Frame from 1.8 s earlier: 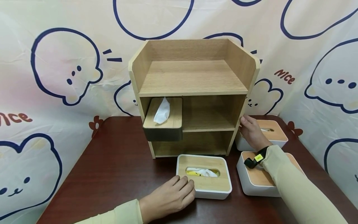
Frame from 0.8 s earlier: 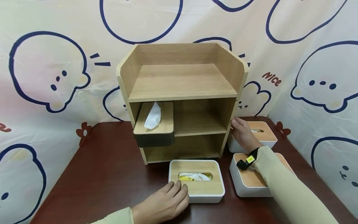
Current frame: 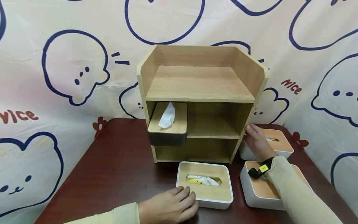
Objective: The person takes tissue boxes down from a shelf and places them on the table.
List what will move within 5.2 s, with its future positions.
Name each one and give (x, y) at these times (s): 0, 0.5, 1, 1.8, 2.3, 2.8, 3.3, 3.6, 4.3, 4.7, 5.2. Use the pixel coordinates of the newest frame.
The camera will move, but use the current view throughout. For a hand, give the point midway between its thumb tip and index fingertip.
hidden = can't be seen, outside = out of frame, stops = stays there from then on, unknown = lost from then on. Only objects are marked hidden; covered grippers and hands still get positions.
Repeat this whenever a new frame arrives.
left hand: (188, 202) (186, 167) (184, 158) (183, 138) (183, 133) (182, 131) (182, 130) (183, 132) (184, 134) (180, 135) (176, 135)

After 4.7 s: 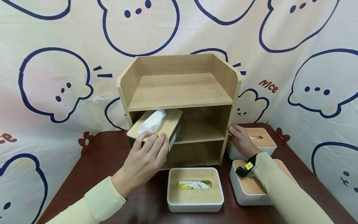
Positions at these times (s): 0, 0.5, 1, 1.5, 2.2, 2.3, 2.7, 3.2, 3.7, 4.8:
dark tissue box with wooden lid: (157, 128) (154, 128) (155, 128) (157, 131) (158, 132) (158, 132) (158, 133) (162, 139) (158, 143) (149, 149)
left hand: (161, 142) (158, 142) (157, 144) (153, 152) (144, 154) (143, 154) (137, 156) (133, 158) (133, 162) (120, 169)

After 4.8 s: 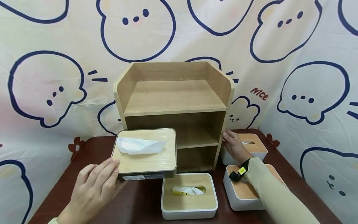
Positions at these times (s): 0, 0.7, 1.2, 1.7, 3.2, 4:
dark tissue box with wooden lid: (145, 154) (137, 158) (132, 160) (130, 164) (120, 176) (117, 186)
left hand: (116, 175) (107, 182) (102, 185) (98, 189) (87, 203) (82, 216)

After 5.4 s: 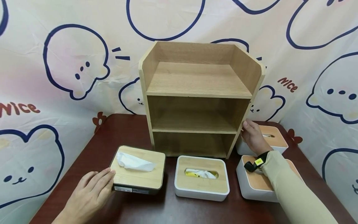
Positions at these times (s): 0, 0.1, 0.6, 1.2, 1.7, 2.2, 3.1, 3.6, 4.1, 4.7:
dark tissue box with wooden lid: (138, 170) (138, 170) (139, 171) (139, 173) (138, 173) (136, 175) (135, 176) (138, 177) stops
left hand: (108, 187) (108, 188) (109, 186) (109, 185) (108, 186) (106, 189) (104, 192) (115, 194) (112, 193) (109, 193)

